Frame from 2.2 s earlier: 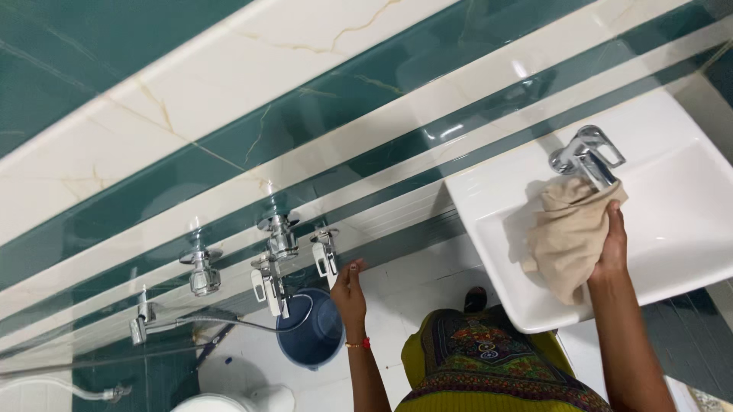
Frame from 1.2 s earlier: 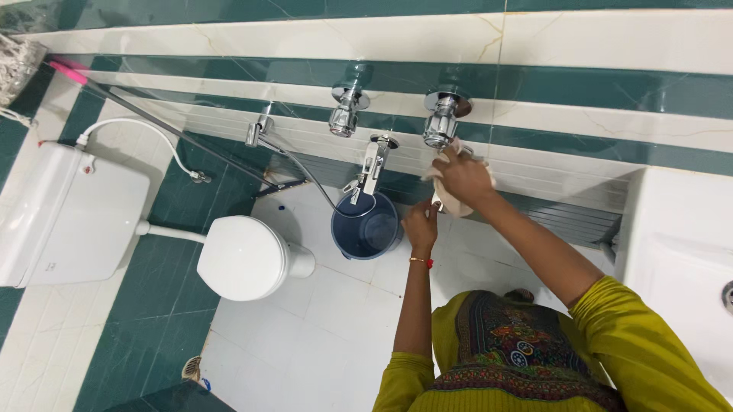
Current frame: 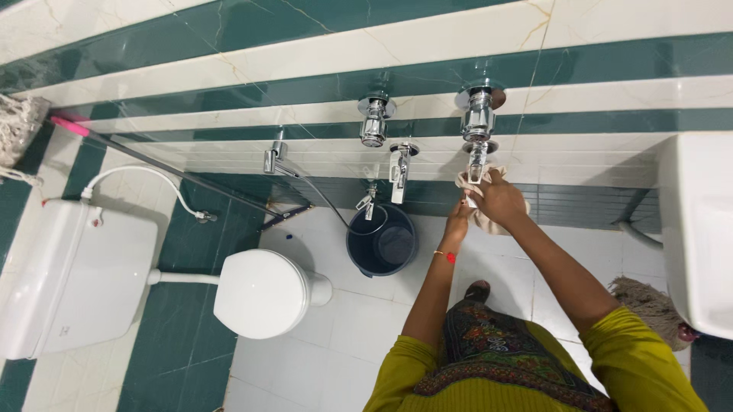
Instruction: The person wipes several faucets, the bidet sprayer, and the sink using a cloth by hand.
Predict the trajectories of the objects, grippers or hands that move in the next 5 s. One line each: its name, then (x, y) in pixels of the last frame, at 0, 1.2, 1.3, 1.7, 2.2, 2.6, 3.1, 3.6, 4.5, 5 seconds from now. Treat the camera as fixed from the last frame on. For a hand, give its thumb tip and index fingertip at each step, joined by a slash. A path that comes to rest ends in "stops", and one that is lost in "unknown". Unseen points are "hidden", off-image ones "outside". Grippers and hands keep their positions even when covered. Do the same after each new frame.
beige cloth: (487, 208) (481, 164) (489, 186) (494, 192) (490, 181) (505, 183) (486, 159) (497, 185) (503, 150) (466, 167)
left hand: (466, 196)/(467, 189) (480, 210)/(467, 182) (480, 209)/(468, 182) (481, 209)/(469, 182) (481, 206)/(470, 178) (482, 204)/(471, 176) (479, 210)/(478, 198) (485, 204)/(475, 177) (483, 207)/(471, 180) (482, 208)/(477, 195)
right hand: (468, 195)/(472, 182) (481, 157)/(489, 153) (483, 156)/(493, 157) (499, 161)/(497, 151) (507, 155)/(483, 157) (496, 146)/(504, 148) (461, 176)/(462, 164) (484, 150)/(490, 143) (495, 112)/(495, 101) (506, 115)/(514, 103)

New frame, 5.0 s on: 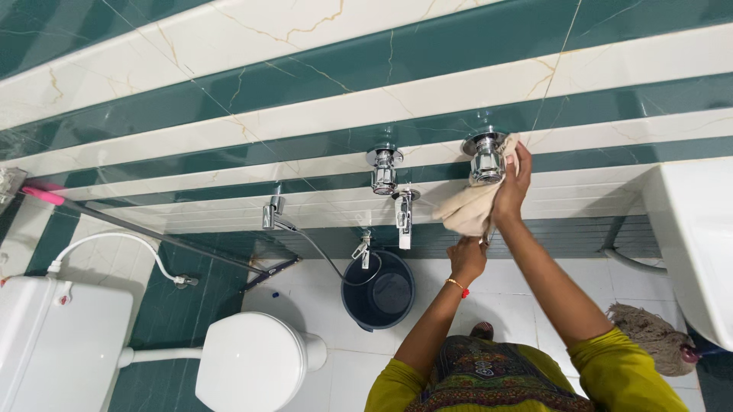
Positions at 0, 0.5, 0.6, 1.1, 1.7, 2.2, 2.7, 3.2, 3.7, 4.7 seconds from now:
beige cloth: (472, 206) (430, 203) (435, 210) (527, 182) (504, 162) (499, 216) (519, 172) (488, 198) (522, 174) (466, 207)
left hand: (485, 246)/(478, 233) (490, 243)/(476, 218) (490, 242)/(478, 219) (489, 244)/(475, 218) (488, 243)/(478, 217) (483, 244)/(479, 242) (484, 246)/(472, 217) (480, 250)/(473, 226) stops
right hand: (508, 156)/(513, 145) (455, 170)/(470, 164) (445, 182)/(456, 170) (493, 153)/(497, 145) (473, 190)/(468, 175) (514, 161)/(509, 155) (467, 196)/(464, 185) (484, 161)/(489, 148) (474, 183)/(479, 167) (501, 164)/(486, 160)

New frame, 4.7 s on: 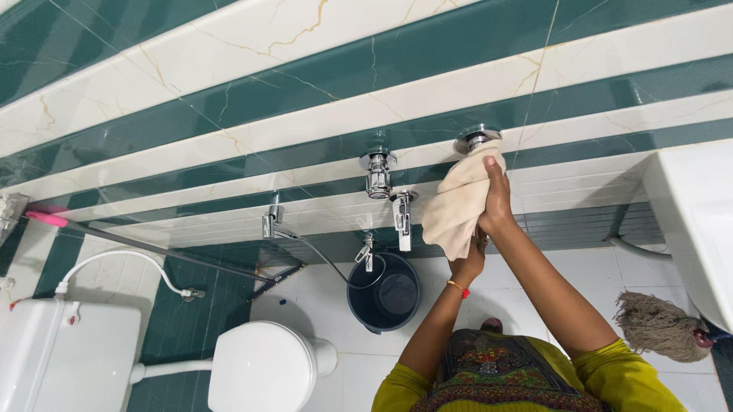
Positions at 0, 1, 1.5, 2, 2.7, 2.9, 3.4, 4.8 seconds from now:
beige cloth: (460, 204) (433, 184) (401, 218) (393, 204) (390, 224) (411, 220) (413, 166) (424, 213)
left hand: (485, 239)/(476, 222) (489, 234)/(476, 222) (501, 232)/(480, 206) (501, 232)/(483, 207) (507, 227)/(490, 201) (510, 226)/(491, 199) (503, 237)/(479, 209) (431, 236)/(419, 225)
right hand: (490, 159)/(476, 156) (376, 193)/(363, 176) (367, 169)/(376, 164) (393, 158)/(388, 149) (417, 172)/(391, 177) (415, 159)/(405, 159) (379, 190)/(376, 176) (420, 222)/(411, 214)

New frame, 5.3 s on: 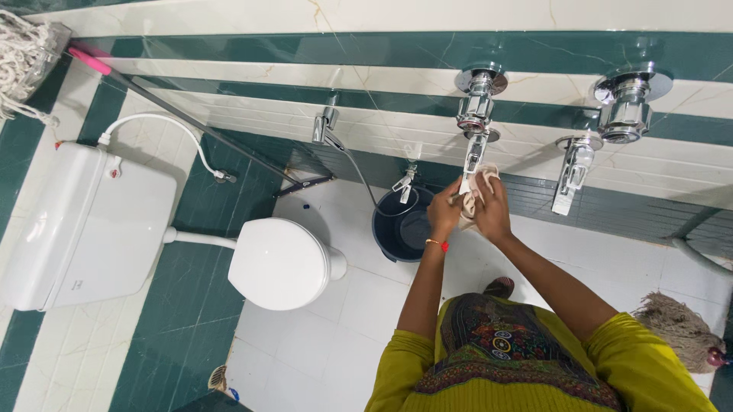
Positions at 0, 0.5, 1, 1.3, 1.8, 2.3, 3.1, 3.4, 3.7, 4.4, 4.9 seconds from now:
beige cloth: (476, 195) (475, 196) (467, 220) (485, 224) (480, 177) (521, 164) (496, 181) (483, 179) (454, 176) (526, 209) (554, 216)
left hand: (466, 197)/(462, 177) (450, 204)/(448, 184) (462, 196)/(456, 176) (460, 198)/(455, 183) (458, 196)/(455, 181) (457, 194)/(456, 182) (465, 191)/(463, 179) (462, 192)/(459, 178) (459, 197)/(458, 180) (451, 195)/(451, 181) (452, 193)/(452, 182)
right hand: (476, 192)/(479, 173) (467, 216)/(451, 202) (476, 177)/(464, 181) (484, 170)/(483, 173) (489, 146)/(486, 143) (466, 151)/(467, 149) (478, 148)/(479, 134) (501, 145)/(501, 140) (491, 146)/(473, 144) (543, 161)/(546, 151) (550, 170)/(555, 172)

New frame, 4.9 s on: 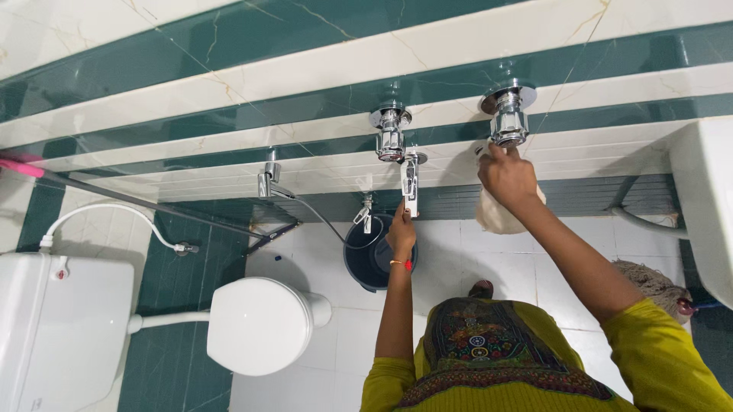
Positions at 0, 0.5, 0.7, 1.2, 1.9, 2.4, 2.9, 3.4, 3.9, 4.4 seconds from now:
beige cloth: (500, 208) (489, 192) (488, 192) (484, 197) (488, 239) (488, 221) (500, 228) (502, 254) (480, 259) (433, 270)
left hand: (407, 210)/(404, 199) (403, 209)/(400, 197) (402, 211)/(399, 199) (401, 212)/(397, 199) (403, 213)/(399, 196) (403, 212)/(399, 197) (406, 207)/(402, 193) (411, 226)/(404, 214) (363, 339)/(368, 342) (297, 220)/(275, 214)
right hand: (484, 168)/(489, 168) (507, 143)/(507, 145) (492, 149)/(503, 150) (503, 154)/(491, 153) (483, 205)/(473, 206) (489, 189)/(482, 191) (502, 189)/(506, 185) (508, 220)/(514, 218) (483, 227)/(486, 222) (444, 237)/(444, 235)

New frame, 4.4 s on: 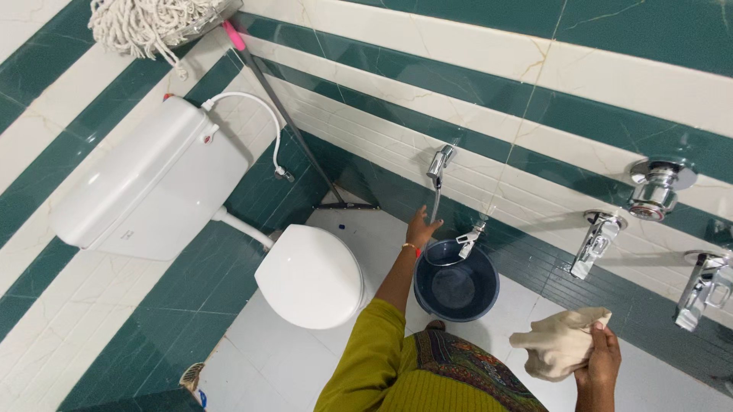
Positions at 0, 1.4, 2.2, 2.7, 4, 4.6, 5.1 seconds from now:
beige cloth: (559, 342) (462, 207) (450, 262) (460, 267) (458, 255) (450, 261) (461, 258)
chrome bidet sprayer: (436, 167) (434, 221) (441, 221) (472, 206) (465, 190) (460, 192) (459, 204)
left hand: (448, 215)/(425, 197) (440, 228)/(454, 230) (428, 223)/(451, 223) (453, 238)/(463, 228) (449, 246)/(466, 248) (441, 245)/(459, 248) (440, 242)/(451, 230)
right hand: (597, 321)/(593, 318) (436, 223)/(436, 205) (442, 242)/(447, 233) (478, 230)/(473, 220) (453, 210)/(461, 198) (446, 221)/(460, 208) (457, 240)/(466, 221)

